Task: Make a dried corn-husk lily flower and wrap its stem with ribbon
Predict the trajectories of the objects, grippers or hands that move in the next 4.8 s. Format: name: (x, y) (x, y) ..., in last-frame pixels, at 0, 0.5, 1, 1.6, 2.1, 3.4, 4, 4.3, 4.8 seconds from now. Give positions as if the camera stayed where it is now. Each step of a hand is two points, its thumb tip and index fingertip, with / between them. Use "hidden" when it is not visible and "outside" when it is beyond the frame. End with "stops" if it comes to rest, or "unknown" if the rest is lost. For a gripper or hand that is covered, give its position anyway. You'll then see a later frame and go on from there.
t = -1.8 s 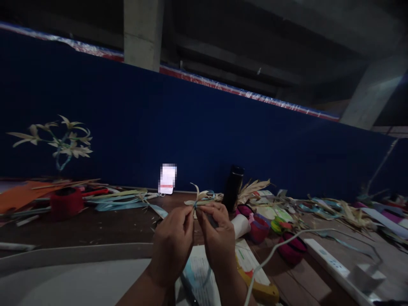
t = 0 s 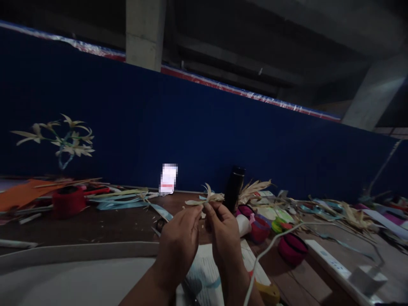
light blue ribbon: (199, 274) (191, 260) (192, 258) (192, 263) (191, 263) (193, 260) (192, 259) (192, 258) (192, 262)
left hand: (199, 219)/(204, 209) (190, 203)/(189, 216) (196, 210)/(196, 203) (198, 213)/(197, 214) (196, 209)/(194, 209) (200, 210)/(200, 215) (199, 210)/(201, 210) (199, 210)/(199, 214) (196, 212)/(198, 213)
right hand: (207, 204)/(204, 206) (214, 205)/(213, 210) (206, 208)/(206, 214) (206, 208)/(205, 215) (207, 208)/(209, 213) (204, 210)/(201, 208) (203, 209)/(201, 206) (202, 210)/(201, 209) (202, 211)/(199, 210)

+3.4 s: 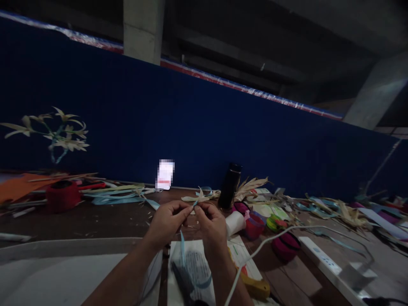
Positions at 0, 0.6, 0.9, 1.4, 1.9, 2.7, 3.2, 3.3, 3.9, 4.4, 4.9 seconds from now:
cream corn-husk lily flower: (200, 197) (200, 196) (199, 196) (198, 197) (198, 197) (202, 195) (208, 192) (209, 193) (196, 222) (198, 228) (204, 234)
light blue ribbon: (184, 255) (183, 254) (183, 254) (182, 258) (183, 267) (179, 258) (192, 263) (191, 265) (191, 294) (193, 304) outside
left hand: (193, 206)/(194, 211) (192, 207)/(195, 206) (191, 207)/(192, 210) (188, 209)/(191, 209) (190, 215)/(192, 210) (195, 206)/(196, 209) (199, 201)/(199, 205) (198, 206)/(199, 209) (190, 239)/(191, 242) (184, 250)/(188, 253) (193, 269)/(195, 258)
right hand: (197, 206)/(195, 204) (196, 205)/(195, 202) (195, 206)/(194, 205) (195, 207)/(193, 206) (197, 204)/(194, 207) (200, 203)/(197, 204) (205, 200)/(203, 202) (204, 204)/(201, 205) (200, 237)/(194, 239) (198, 248)/(194, 250) (203, 256)/(201, 265)

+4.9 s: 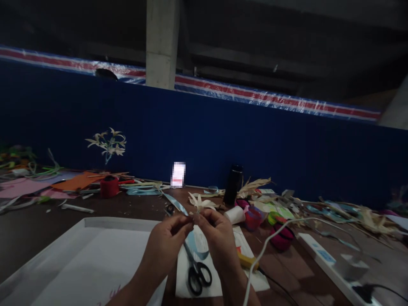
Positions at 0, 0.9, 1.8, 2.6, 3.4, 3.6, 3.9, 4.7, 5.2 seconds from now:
cream corn-husk lily flower: (200, 205) (198, 205) (199, 206) (202, 207) (202, 211) stops
light blue ribbon: (193, 241) (192, 241) (190, 242) (192, 245) (193, 251) (192, 251) (193, 254) (191, 250) (191, 249)
left hand: (192, 222)/(194, 219) (188, 219)/(187, 221) (187, 221)/(189, 222) (192, 225)/(197, 221) (197, 228)/(196, 233) (197, 229)/(196, 234) (198, 231)/(195, 235) (193, 231)/(192, 236) (191, 229)/(189, 234)
right hand: (197, 214)/(197, 221) (194, 219)/(192, 217) (195, 219)/(194, 221) (200, 219)/(198, 221) (200, 226)/(199, 233) (200, 225)/(199, 232) (199, 228)/(198, 233) (198, 227)/(197, 231) (197, 228)/(196, 227)

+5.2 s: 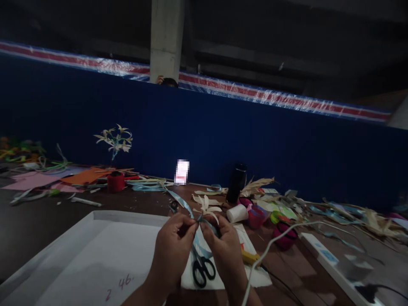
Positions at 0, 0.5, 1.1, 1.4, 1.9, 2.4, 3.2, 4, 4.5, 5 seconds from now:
cream corn-husk lily flower: (206, 209) (206, 209) (210, 209) (208, 209) (210, 209) (211, 212) (210, 210) (212, 216) stops
light blue ribbon: (198, 242) (199, 247) (200, 245) (204, 243) (203, 242) (203, 243) (201, 240) (194, 226) (204, 244) (205, 243)
left hand: (197, 223)/(195, 228) (193, 224)/(196, 227) (195, 229)/(199, 223) (200, 226)/(202, 225) (195, 227)/(197, 225) (195, 229)/(199, 227) (194, 230)/(198, 227) (206, 237)/(202, 244) (205, 234)/(202, 241) (198, 236)/(201, 238)

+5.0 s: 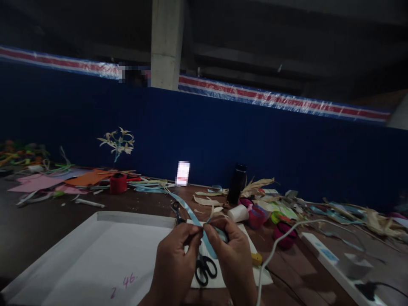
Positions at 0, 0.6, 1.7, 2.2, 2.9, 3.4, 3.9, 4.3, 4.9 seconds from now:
cream corn-husk lily flower: (213, 215) (212, 211) (207, 207) (207, 206) (208, 208) (208, 207) (212, 208) (218, 211) (217, 213)
light blue ribbon: (207, 241) (204, 242) (210, 246) (208, 244) (208, 243) (197, 222) (201, 228) (210, 243) (205, 229)
left hand: (200, 234)/(203, 236) (198, 234)/(201, 237) (207, 229)/(208, 228) (202, 230)/(204, 231) (199, 233)/(200, 231) (201, 234)/(201, 234) (200, 235)/(205, 231) (208, 233)/(211, 230) (212, 235)/(210, 241)

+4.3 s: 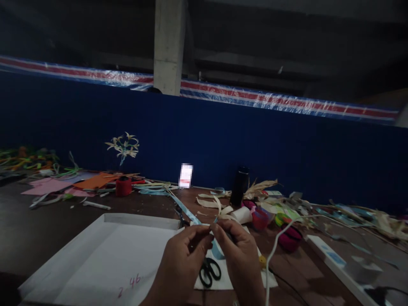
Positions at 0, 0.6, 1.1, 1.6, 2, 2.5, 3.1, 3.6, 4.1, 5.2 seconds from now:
cream corn-husk lily flower: (221, 212) (219, 214) (215, 214) (214, 213) (214, 213) (216, 213) (218, 216) (219, 223) (219, 227) (215, 222)
light blue ribbon: (214, 243) (208, 229) (207, 229) (204, 227) (205, 229) (208, 234) (207, 234) (207, 237) (205, 238) (203, 234)
left hand: (211, 233)/(214, 231) (215, 234)/(213, 241) (209, 235)/(210, 241) (207, 233)/(206, 235) (203, 233)/(205, 234) (203, 235)/(203, 232) (205, 236)/(205, 242) (206, 240)/(204, 250) (206, 246)/(203, 257) (202, 239)/(201, 246)
right hand: (216, 225)/(212, 231) (216, 230)/(212, 236) (213, 233)/(210, 234) (212, 232)/(210, 234) (210, 232)/(208, 230) (213, 231)/(209, 235) (211, 233)/(209, 230) (210, 234)/(205, 232) (208, 238)/(203, 234) (209, 234)/(207, 235)

